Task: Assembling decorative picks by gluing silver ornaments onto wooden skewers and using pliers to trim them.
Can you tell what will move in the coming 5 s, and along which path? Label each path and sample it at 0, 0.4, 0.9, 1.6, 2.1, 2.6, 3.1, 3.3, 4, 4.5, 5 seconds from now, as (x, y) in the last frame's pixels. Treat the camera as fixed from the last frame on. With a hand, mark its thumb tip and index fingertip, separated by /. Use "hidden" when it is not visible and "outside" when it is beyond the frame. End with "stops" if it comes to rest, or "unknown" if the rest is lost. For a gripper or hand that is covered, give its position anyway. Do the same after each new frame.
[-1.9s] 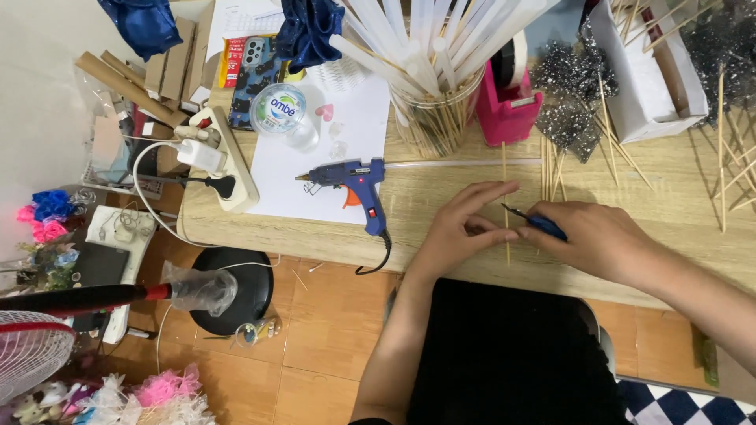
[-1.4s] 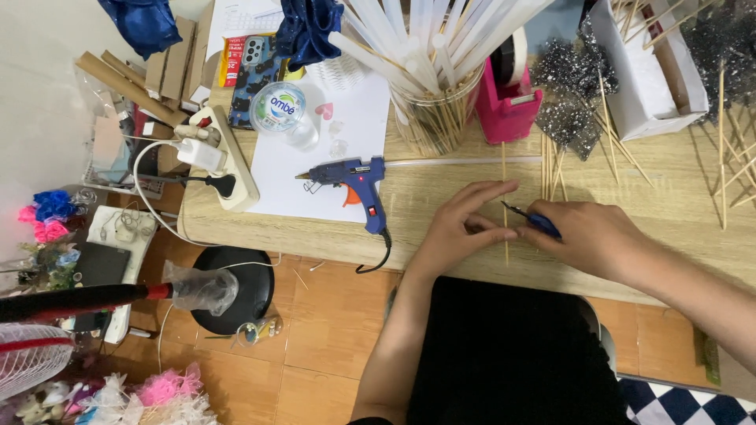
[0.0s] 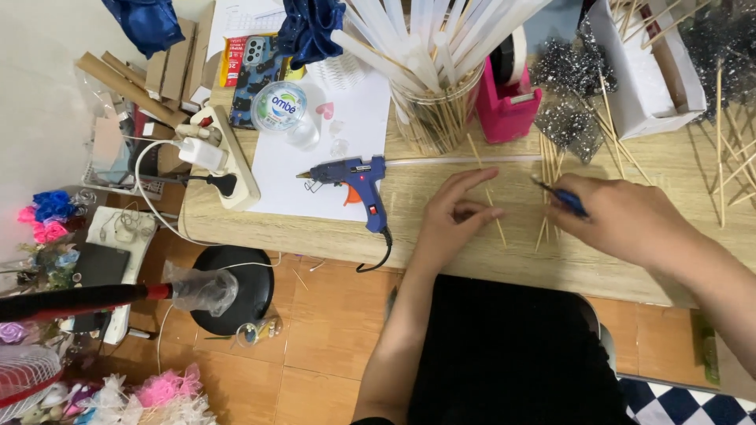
blue-handled cutting pliers: (563, 197) (583, 170) (591, 204) (623, 165) (662, 194) (567, 182) (690, 193) (712, 189) (541, 185) (566, 215) (543, 228)
wooden skewer: (487, 190) (537, 224) (548, 216) hidden hidden hidden hidden hidden hidden hidden hidden
wooden skewer: hidden hidden hidden hidden hidden (539, 147) (565, 153) (568, 180) (483, 191) (485, 189) (510, 214)
wooden skewer: hidden hidden hidden hidden (549, 189) (593, 184) (647, 179) (670, 171) (511, 188) stops
wooden skewer: hidden hidden hidden hidden (556, 187) (601, 183) (656, 179) (675, 174) (518, 186) stops
wooden skewer: hidden hidden hidden hidden (563, 183) (611, 183) (663, 183) (677, 182) (526, 188) stops
left hand: (498, 211)/(494, 172) (542, 240)/(556, 206) (551, 210)/(545, 206) (558, 201)/(544, 173) (542, 183)/(540, 160) (536, 171)/(533, 156) (562, 177)/(555, 160) (585, 185)/(567, 166) (486, 197)/(483, 190) (499, 217)/(490, 181) (515, 248)/(517, 189)
right hand: (545, 215)/(559, 205) (544, 188)/(547, 173) (554, 218)/(559, 206) (599, 179)/(633, 176) (642, 202)/(653, 191) (559, 201)/(580, 184) (658, 214)/(680, 231) (672, 208)/(682, 203) (522, 204)/(551, 218) (539, 224)/(537, 226) (521, 236)/(553, 254)

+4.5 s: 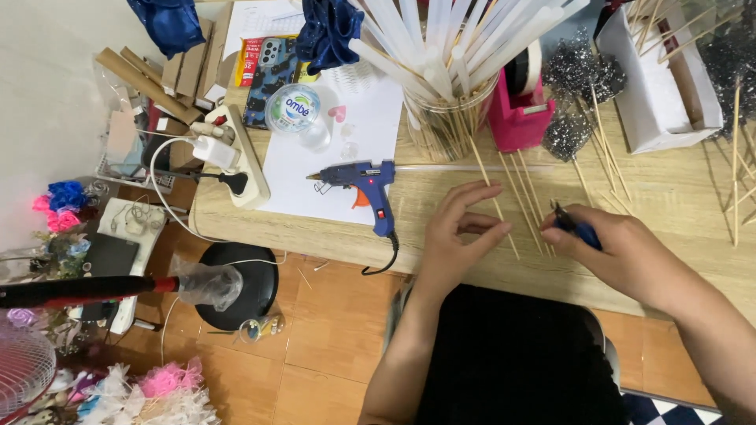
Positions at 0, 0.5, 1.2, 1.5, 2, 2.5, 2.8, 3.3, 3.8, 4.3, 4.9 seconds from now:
blue-handled cutting pliers: (575, 227) (551, 239) (547, 239) (548, 240) (546, 238) (545, 239) (539, 234) (534, 233) (590, 196) (565, 236) (635, 214)
wooden skewer: (494, 198) (518, 224) (515, 222) (516, 222) (517, 222) (516, 221) (514, 219) (512, 218) (514, 226) (523, 234) hidden
left hand: (508, 226)/(500, 191) (522, 258)/(526, 199) (522, 256)/(519, 195) (525, 255)/(519, 195) (524, 256)/(522, 195) (525, 254)/(521, 194) (525, 253)/(520, 192) (522, 251)/(518, 194) (526, 248)/(518, 199) (535, 234)/(518, 199) (530, 212)/(496, 191)
right hand: (548, 235)/(545, 236) (528, 246)/(560, 265) (524, 243)/(535, 242) (524, 242)/(537, 241) (525, 240)/(539, 242) (524, 239)/(538, 246) (518, 236)/(541, 245) (513, 237)/(546, 247) (546, 205)/(550, 200) (532, 257)/(535, 242) (626, 218)/(651, 232)

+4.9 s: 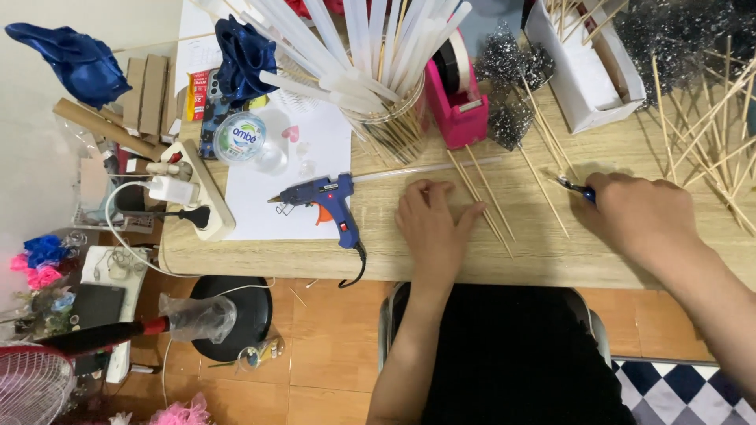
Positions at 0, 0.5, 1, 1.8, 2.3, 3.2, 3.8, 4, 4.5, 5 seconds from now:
blue-handled cutting pliers: (584, 191) (617, 193) (655, 192) (512, 231) (503, 231) (504, 228) (503, 228) (501, 227) (497, 221) (538, 171)
wooden skewer: (474, 196) (467, 203) (444, 178) (473, 227) (465, 226) (467, 226) (469, 227) (470, 228) (474, 227) (482, 237)
left hand: (484, 205)/(451, 189) (464, 190)/(451, 192) (442, 185)/(443, 188) (483, 248)/(480, 208) (479, 247)/(470, 207) (479, 246)/(472, 206) (481, 248)/(475, 208) (483, 250)/(476, 209) (484, 244)/(478, 204) (491, 250)/(486, 215)
right hand: (575, 196)/(601, 207) (587, 200)/(618, 197) (622, 193)/(651, 208) (500, 244)/(515, 244) (493, 242)/(501, 234) (490, 237)/(504, 230) (487, 233)/(507, 233) (487, 233)/(507, 229) (494, 226)/(509, 235) (495, 189)/(497, 173)

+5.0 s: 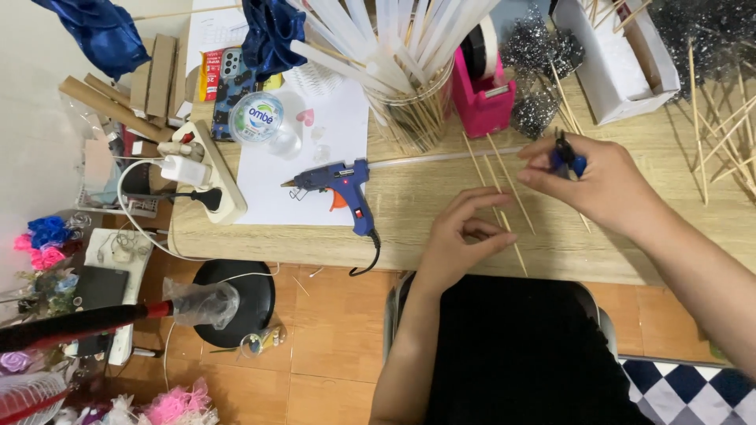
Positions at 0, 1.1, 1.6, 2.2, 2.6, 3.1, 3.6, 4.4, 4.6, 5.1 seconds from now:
blue-handled cutting pliers: (567, 159) (597, 199) (586, 171) (650, 215) (659, 178) (620, 186) (552, 204) (535, 212) stops
wooden skewer: (508, 224) (538, 186) hidden hidden hidden hidden hidden hidden hidden hidden
wooden skewer: (481, 177) (481, 177) (479, 178) (460, 182) (479, 183) (476, 185) (484, 192) (493, 197) (495, 200) (502, 201)
left hand: (514, 239)/(510, 202) (537, 196)/(523, 172) (488, 188)/(475, 160) (466, 196)/(467, 193) (490, 211)/(482, 178) (486, 209)/(477, 173) (498, 218)/(488, 177) (505, 226)/(496, 175) (509, 230)/(499, 177) (513, 224)/(503, 174)
right hand: (520, 177)/(522, 160) (563, 202)/(564, 197) (578, 171)/(589, 156) (629, 224)/(645, 224) (615, 187)/(634, 151) (599, 182)/(582, 167) (528, 214)/(548, 229) (513, 220)/(531, 223) (513, 220)/(538, 232) (513, 213)/(539, 220)

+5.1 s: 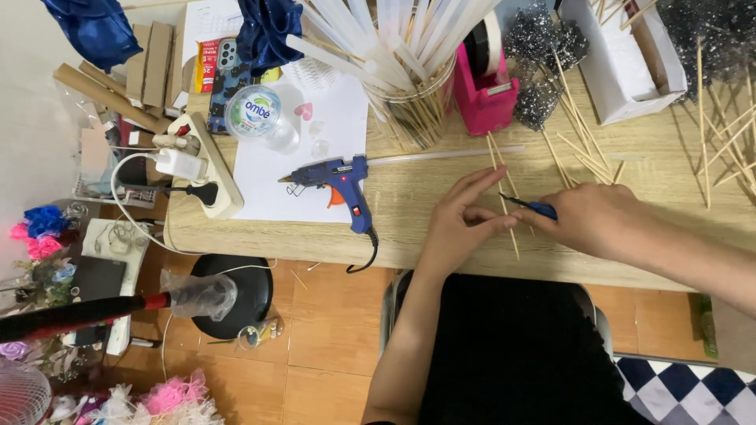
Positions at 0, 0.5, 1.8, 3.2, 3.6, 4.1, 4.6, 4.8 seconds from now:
blue-handled cutting pliers: (535, 208) (593, 157) (635, 164) (540, 215) (536, 217) (571, 176) (628, 177) (629, 166)
wooden skewer: (503, 198) (525, 222) hidden hidden hidden hidden hidden hidden
wooden skewer: (512, 182) (512, 182) (505, 164) (500, 200) (494, 199) (524, 215) (535, 208) hidden
left hand: (514, 221)/(506, 170) (530, 230)/(528, 188) (505, 188)/(511, 162) (513, 236)/(505, 174) (509, 230)/(498, 171) (532, 251)/(533, 205) (541, 215)/(533, 183) (605, 180)/(594, 153)
right hand: (514, 210)/(540, 218) (547, 178)/(551, 165) (613, 168)/(629, 172) (515, 223)/(538, 225) (513, 224)/(538, 227) (534, 189)/(530, 190) (605, 182)/(618, 186) (609, 174)/(621, 179)

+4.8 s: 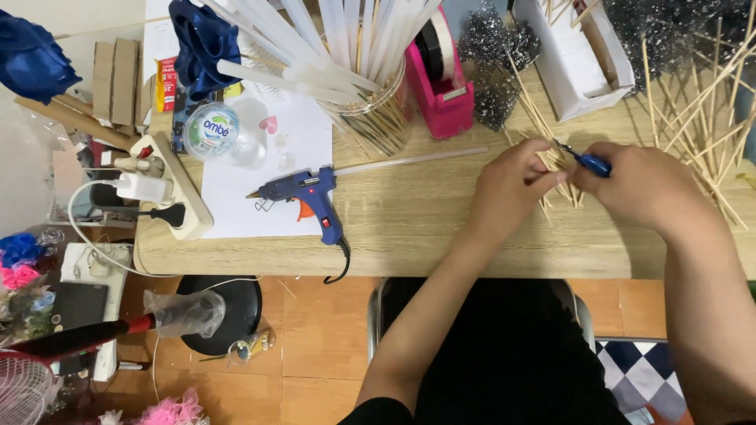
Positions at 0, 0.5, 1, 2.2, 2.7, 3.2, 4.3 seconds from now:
blue-handled cutting pliers: (589, 162) (634, 152) (619, 155) (626, 166) (626, 166) hidden hidden
blue hot glue gun: (308, 191) (308, 191) (308, 191) (308, 191) (308, 191) (308, 191) (359, 251)
silver-speckled black mesh pick on a skewer: (495, 109) (495, 109) (495, 109) (476, 163) (467, 211) (187, 260) (111, 303)
left hand: (566, 178)/(555, 152) (528, 184)/(524, 158) (509, 186)/(495, 170) (459, 231)/(456, 230) (426, 273)/(422, 276) (262, 298)/(256, 286) (215, 313)/(210, 302)
right hand: (570, 171)/(583, 176) (620, 165)/(662, 149) (606, 155)/(647, 135) (506, 184)/(511, 188) (525, 160)/(539, 163) (393, 228)/(391, 229) (357, 277)/(349, 256)

